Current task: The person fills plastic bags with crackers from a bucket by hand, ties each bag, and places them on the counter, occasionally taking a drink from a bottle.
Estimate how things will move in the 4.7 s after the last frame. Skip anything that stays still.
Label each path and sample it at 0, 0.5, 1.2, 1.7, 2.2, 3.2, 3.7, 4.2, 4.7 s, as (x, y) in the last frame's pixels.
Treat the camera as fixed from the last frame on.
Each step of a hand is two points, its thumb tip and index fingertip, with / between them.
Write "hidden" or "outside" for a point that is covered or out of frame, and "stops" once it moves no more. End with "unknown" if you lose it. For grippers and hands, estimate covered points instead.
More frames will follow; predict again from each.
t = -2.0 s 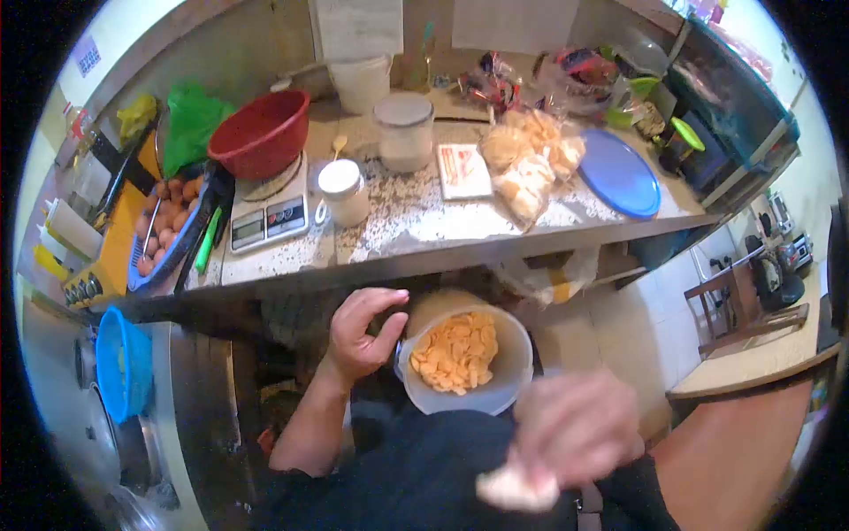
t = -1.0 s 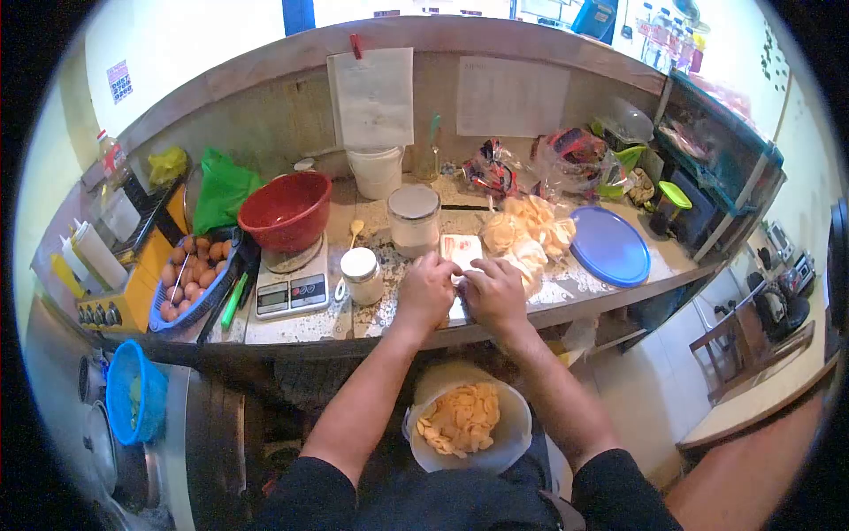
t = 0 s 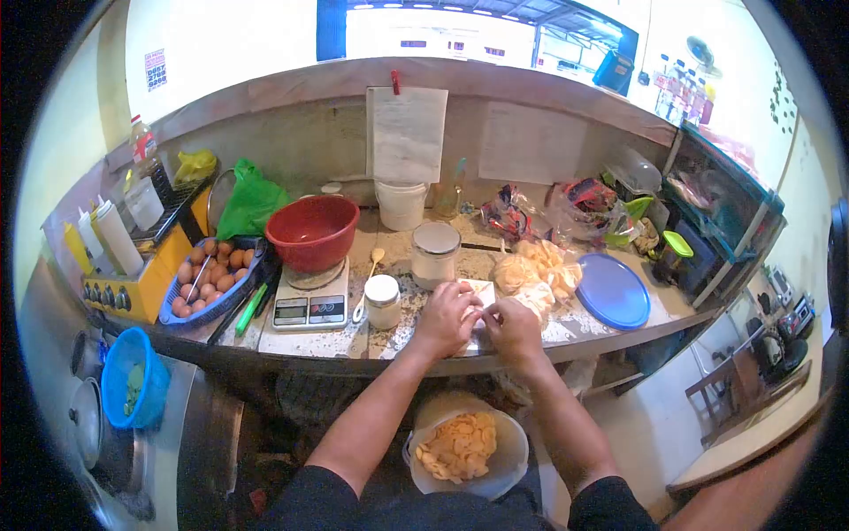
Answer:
clear plastic bag: hidden (480, 325) (479, 325) (487, 339) (571, 395) (478, 450) (474, 449) (479, 455) (471, 452)
left hand: (477, 312)/(475, 305) (482, 331)/(491, 308) (482, 329)/(487, 310) (482, 341)/(498, 319) (491, 334)/(496, 314) (458, 487)/(456, 483) (459, 483)/(460, 486) (466, 473)/(468, 469) (456, 455)/(454, 453)
right hand: (485, 315)/(489, 315) (490, 323)/(495, 320) (488, 336)/(488, 329) (485, 356)/(491, 350) (616, 409)/(635, 397) (458, 494)/(467, 474) (476, 485)/(479, 478) (494, 463)/(495, 457) (480, 467)/(483, 459)

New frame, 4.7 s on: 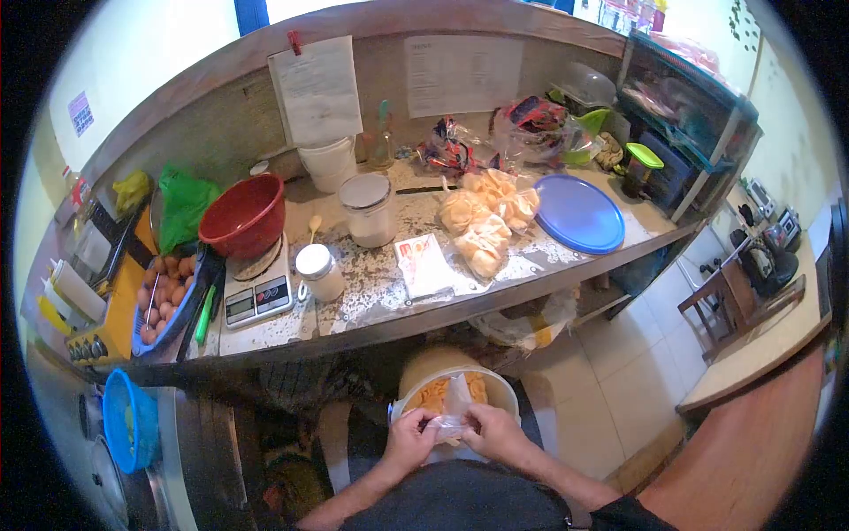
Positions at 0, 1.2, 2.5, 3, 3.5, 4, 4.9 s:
clear plastic bag: (452, 414) (444, 429) (443, 420) (444, 424) (446, 428) stops
right hand: (464, 430)/(466, 420) (444, 428)/(443, 418) (449, 427)/(461, 418) (450, 423)/(448, 407) (445, 431)/(442, 423) (460, 432)/(462, 431) (464, 437)/(461, 421)

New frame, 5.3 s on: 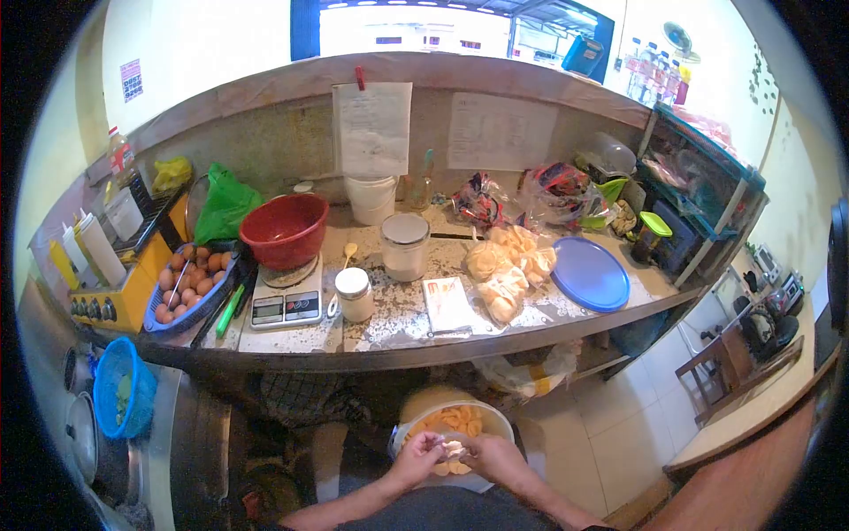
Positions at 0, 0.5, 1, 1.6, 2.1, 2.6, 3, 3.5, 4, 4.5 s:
left hand: (443, 446)/(442, 439) (447, 451)/(447, 441) (439, 451)/(442, 439) (437, 456)/(440, 445) (434, 447)/(426, 447) (442, 451)/(434, 430) stops
right hand: (460, 458)/(460, 444) (453, 456)/(454, 436) (459, 461)/(465, 451) (468, 441)/(465, 423) (437, 467)/(432, 461) (479, 438)/(480, 432) (454, 449)/(457, 439) (441, 446)/(444, 435) (438, 449)/(442, 441) (444, 461)/(442, 449)

